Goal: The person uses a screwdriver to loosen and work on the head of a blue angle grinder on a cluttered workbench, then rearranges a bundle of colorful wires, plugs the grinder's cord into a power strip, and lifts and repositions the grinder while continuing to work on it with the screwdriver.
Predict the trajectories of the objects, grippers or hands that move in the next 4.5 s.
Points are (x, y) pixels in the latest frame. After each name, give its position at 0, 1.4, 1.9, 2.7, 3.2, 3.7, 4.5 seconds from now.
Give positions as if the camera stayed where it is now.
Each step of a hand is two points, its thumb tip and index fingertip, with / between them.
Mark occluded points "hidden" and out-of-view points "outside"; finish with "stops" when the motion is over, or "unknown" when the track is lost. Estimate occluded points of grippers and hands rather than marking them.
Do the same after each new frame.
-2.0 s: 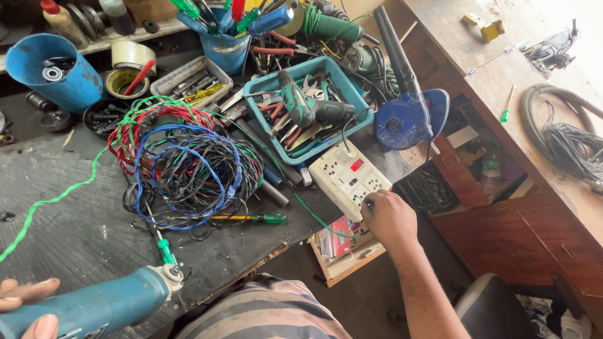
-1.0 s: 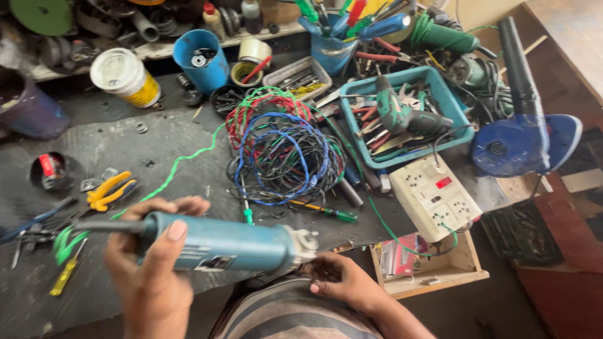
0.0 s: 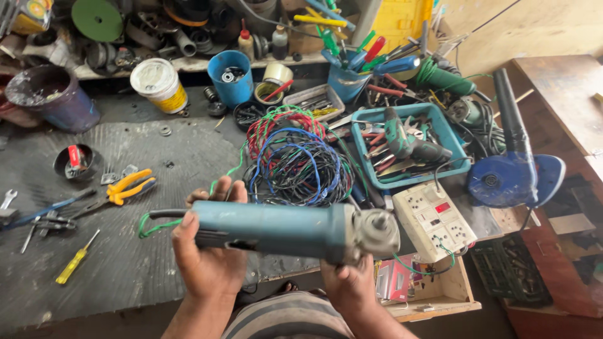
blue angle grinder: (287, 232) (260, 241) (183, 229) (158, 223) (90, 233) (92, 232) (158, 255)
green twisted power cord: (229, 173) (222, 181) (201, 160) (193, 157) (186, 166) (149, 181) (149, 181)
left hand: (190, 216)/(204, 197) (176, 223)/(196, 214) (204, 225)/(183, 210) (180, 226)/(163, 199) (82, 219)/(68, 208) (79, 209)/(68, 197) (47, 223)/(44, 210)
right hand: (347, 272)/(335, 222) (300, 280)/(314, 232) (349, 269)/(359, 258) (303, 229)/(309, 220) (257, 236)/(279, 236) (121, 263)/(125, 213) (168, 278)/(167, 236)

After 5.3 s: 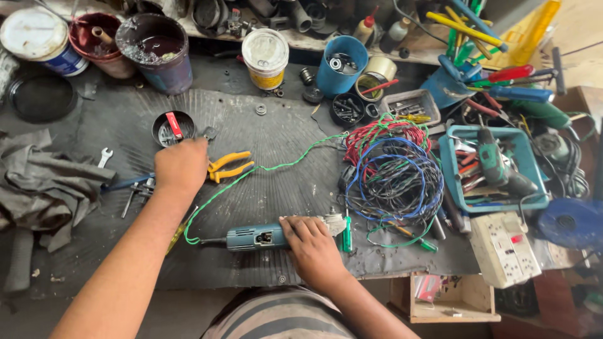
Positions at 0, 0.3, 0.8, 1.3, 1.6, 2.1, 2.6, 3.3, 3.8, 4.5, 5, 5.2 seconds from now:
blue angle grinder: (281, 234) (284, 232) (276, 235) (272, 235) (275, 235) (281, 231) (282, 231) (286, 227) (290, 227) (283, 232) stops
small grey cover plate: hidden hidden (258, 255) hidden hidden hidden hidden hidden hidden (265, 236) stops
left hand: (204, 153)/(199, 149) (198, 192)/(196, 181) (252, 266)/(249, 256) (208, 268)/(211, 257) (222, 276)/(224, 265) (255, 250)/(252, 234) (259, 243)/(253, 229) (260, 254)/(257, 232) (261, 246)/(258, 233) (205, 176)/(202, 169) (161, 138)/(160, 138) (167, 135)/(164, 134)
right hand: (289, 253)/(282, 217) (286, 261)/(283, 221) (262, 273)/(264, 261) (264, 256)/(264, 245) (267, 257)/(264, 243) (273, 255)/(271, 235) (278, 256)/(272, 243) (276, 249)/(272, 237) (276, 248)/(272, 237) (276, 255)/(276, 248) (277, 243)/(283, 240) (277, 242)/(283, 238)

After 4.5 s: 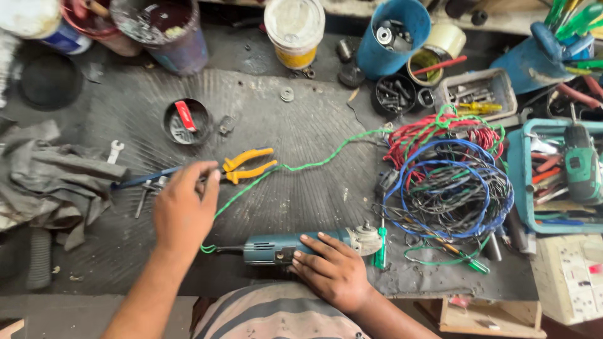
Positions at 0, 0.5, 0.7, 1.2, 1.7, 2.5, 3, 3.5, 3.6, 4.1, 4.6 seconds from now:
blue angle grinder: (306, 248) (307, 247) (306, 246) (302, 243) (316, 249) (312, 250) (316, 251) (316, 251) (318, 255) (311, 270) (312, 248)
long screwdriver with green handle and yellow shaft: (464, 256) (464, 256) (464, 256) (464, 256) (464, 256) (464, 256) (464, 261) outside outside (246, 287) (246, 306)
short green screwdriver: (381, 244) (381, 244) (381, 244) (381, 244) (382, 246) (405, 263) stops
left hand: (217, 177)/(215, 167) (173, 124)/(172, 124) (177, 123)/(174, 121) (275, 264)/(276, 255) (278, 267)/(282, 260) (281, 262)/(276, 251) (278, 263)/(282, 251) (280, 261)/(283, 252) (282, 265)/(289, 250) (259, 289)/(204, 276) (262, 300)/outside
right hand: (296, 271)/(296, 265) (298, 260)/(305, 258) (299, 259)/(305, 256) (296, 257)/(303, 256) (380, 253)/(388, 252) (415, 274)/(426, 265) (479, 281)/(489, 267) outside outside (295, 273)/(299, 235) (287, 260)/(288, 247)

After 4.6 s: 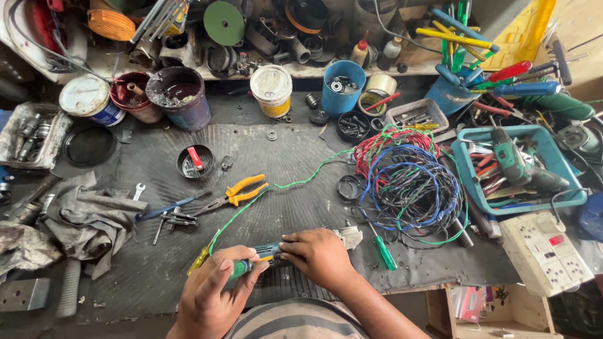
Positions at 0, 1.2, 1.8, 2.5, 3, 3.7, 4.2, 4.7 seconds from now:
long screwdriver with green handle and yellow shaft: (250, 264) (267, 247) (260, 251) (283, 263) (293, 301) (287, 280) (267, 225) (248, 249)
left hand: (263, 269)/(227, 257) (269, 242)/(278, 237) (274, 242)/(277, 248) (286, 274)/(284, 256) (311, 311)/(321, 302) (292, 311)/(301, 304) (276, 229)/(284, 229) (254, 255)/(263, 250)
right hand: (284, 260)/(284, 250) (284, 262)/(288, 252) (287, 267)/(289, 253) (350, 279)/(346, 283) unknown

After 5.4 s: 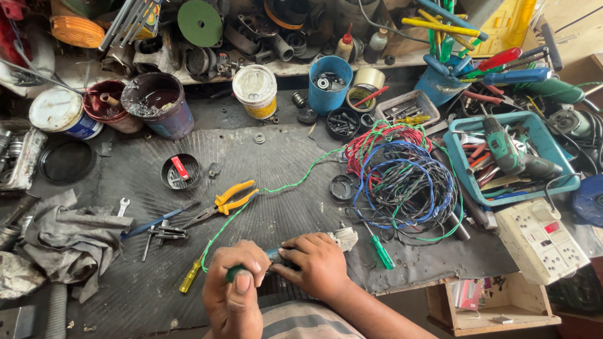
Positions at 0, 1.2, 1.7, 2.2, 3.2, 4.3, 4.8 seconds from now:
long screwdriver with green handle and yellow shaft: (240, 271) (250, 267) (251, 278) (252, 271) (275, 283) (229, 219) (229, 219)
grey cloth rag: (74, 240) (74, 240) (74, 240) (74, 240) (74, 240) (84, 237) outside
left hand: (247, 279)/(254, 267) (258, 273)/(261, 265) (267, 281)/(267, 265) (250, 268)/(264, 257) (290, 278)/(289, 279) (96, 252)/(63, 243) outside
right hand: (277, 270)/(285, 254) (295, 311)/(300, 299) unknown

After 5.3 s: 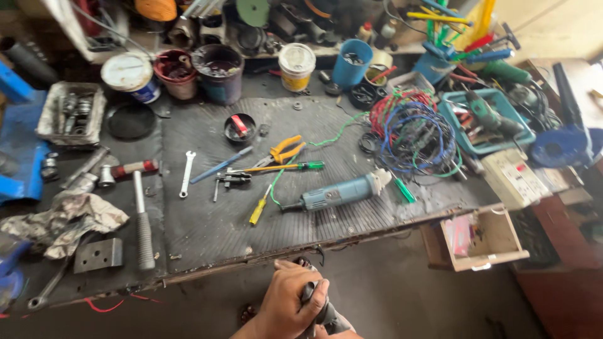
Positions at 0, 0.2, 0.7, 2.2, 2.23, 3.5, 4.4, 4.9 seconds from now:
long screwdriver with green handle and yellow shaft: (281, 168) (281, 168) (281, 168) (362, 140) (363, 140) (347, 150) hidden hidden
grey cloth rag: (322, 313) (344, 334) (202, 211) (198, 187) stops
left hand: (326, 288)/(320, 290) (361, 317)/(356, 317) (216, 217)/(198, 202) (366, 150)/(368, 114) (367, 149)/(370, 115) (348, 136)/(357, 147) (362, 186)/(352, 190) (374, 159)/(374, 165)
right hand: (278, 278)/(275, 247) (303, 272)/(298, 239) (327, 267)/(325, 243) (335, 181)/(331, 172) (334, 182)/(330, 175) (331, 194)/(330, 185) (326, 216)/(323, 203) (325, 217)/(323, 199)

